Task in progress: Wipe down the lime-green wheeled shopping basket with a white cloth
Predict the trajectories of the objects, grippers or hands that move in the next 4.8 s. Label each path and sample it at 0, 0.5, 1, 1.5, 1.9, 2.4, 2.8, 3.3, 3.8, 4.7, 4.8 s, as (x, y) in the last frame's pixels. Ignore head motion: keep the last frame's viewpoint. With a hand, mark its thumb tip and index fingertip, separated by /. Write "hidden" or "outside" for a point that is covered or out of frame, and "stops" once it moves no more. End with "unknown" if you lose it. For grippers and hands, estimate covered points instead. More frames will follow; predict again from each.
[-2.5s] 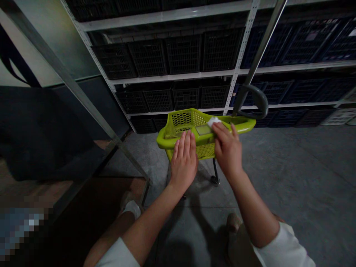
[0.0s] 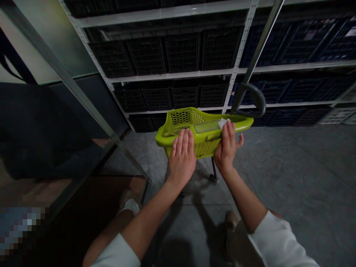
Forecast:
white cloth: (224, 124) (226, 126) (224, 126) (222, 125) (203, 134) (224, 126) (219, 128) (202, 136) stops
right hand: (222, 142)/(224, 125) (222, 146)/(224, 132) (223, 143)/(225, 128) (223, 145)/(222, 128) (209, 153)/(204, 137) (222, 147)/(225, 127) (223, 145)/(222, 129) (213, 151)/(205, 138) (212, 154)/(203, 139) (210, 151)/(201, 138) (210, 151)/(200, 138)

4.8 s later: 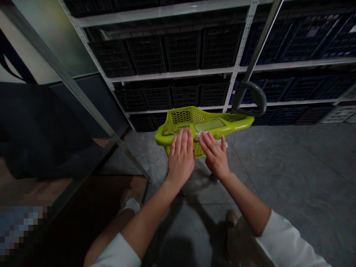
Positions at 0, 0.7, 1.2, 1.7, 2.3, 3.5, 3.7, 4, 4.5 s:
white cloth: (201, 136) (202, 133) (196, 134) (212, 129) (219, 127) (219, 128) (214, 148) (221, 129) (218, 146)
right hand: (210, 151)/(200, 137) (212, 148)/(203, 134) (205, 152)/(197, 137) (218, 147)/(214, 127) (220, 147)/(220, 125) (219, 148)/(222, 129) (204, 155)/(196, 143) (222, 146)/(224, 128) (210, 153)/(200, 139)

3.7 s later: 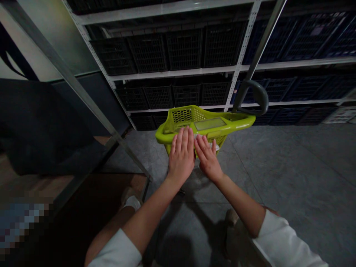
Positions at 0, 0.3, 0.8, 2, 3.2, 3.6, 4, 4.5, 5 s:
white cloth: (215, 147) (222, 128) (219, 145) (213, 143) (252, 145) (257, 184) (267, 226) (268, 238) (266, 209)
lime-green wheeled shopping basket: (195, 132) (195, 132) (195, 132) (195, 132) (191, 154) (191, 178) (183, 210) (173, 201) (176, 177)
left hand: (193, 148)/(191, 129) (193, 149)/(193, 128) (192, 148)/(191, 129) (192, 149)/(191, 130) (184, 172)/(177, 149) (201, 194)/(187, 164) (210, 224)/(213, 191) (206, 222)/(208, 191) (209, 197)/(209, 172)
right hand: (205, 154)/(196, 141) (223, 145)/(225, 127) (210, 152)/(201, 138) (205, 148)/(196, 133) (234, 151)/(225, 138) (226, 180)/(214, 161) (235, 222)/(216, 196) (236, 237)/(215, 208) (239, 210)/(226, 185)

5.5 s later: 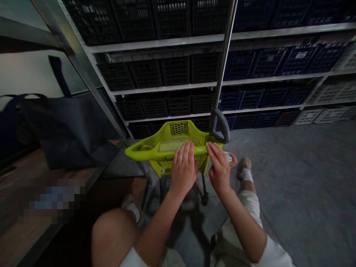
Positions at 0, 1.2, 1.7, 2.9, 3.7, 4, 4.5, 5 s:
white cloth: (227, 157) (213, 160) (217, 158) (213, 159) (211, 160) (217, 159) (214, 159) (212, 159)
right hand: (213, 162)/(203, 146) (203, 165)/(192, 150) (207, 164)/(197, 148) (204, 165)/(195, 150) (204, 165)/(195, 151) (211, 162)/(204, 147) (206, 163)/(198, 149) (203, 165)/(194, 151)

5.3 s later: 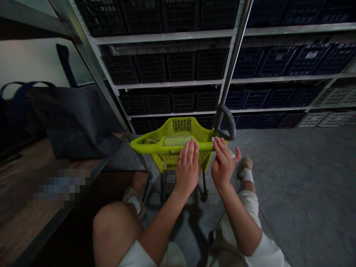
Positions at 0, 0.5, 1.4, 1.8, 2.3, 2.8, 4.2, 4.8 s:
white cloth: (230, 152) (225, 152) (221, 155) (225, 155) (216, 156) (219, 155) (218, 157) (222, 156)
right hand: (218, 156)/(212, 141) (212, 157)/(204, 143) (211, 159)/(203, 145) (213, 158)/(206, 144) (207, 161)/(200, 147) (207, 160)/(200, 146) (206, 162)/(199, 148) (210, 160)/(204, 146)

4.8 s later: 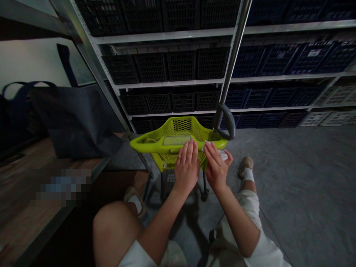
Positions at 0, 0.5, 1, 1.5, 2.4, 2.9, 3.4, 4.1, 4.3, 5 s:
white cloth: (222, 155) (218, 156) (216, 156) (217, 156) (233, 153) (230, 153) (221, 156) (230, 153) (228, 156) (217, 156)
right hand: (211, 160)/(204, 146) (206, 161)/(200, 147) (204, 161)/(197, 148) (205, 161)/(197, 148) (222, 156)/(215, 142) (217, 158)/(210, 143) (209, 160)/(201, 146) (218, 157)/(211, 142) (215, 157)/(209, 142) (204, 160)/(197, 145)

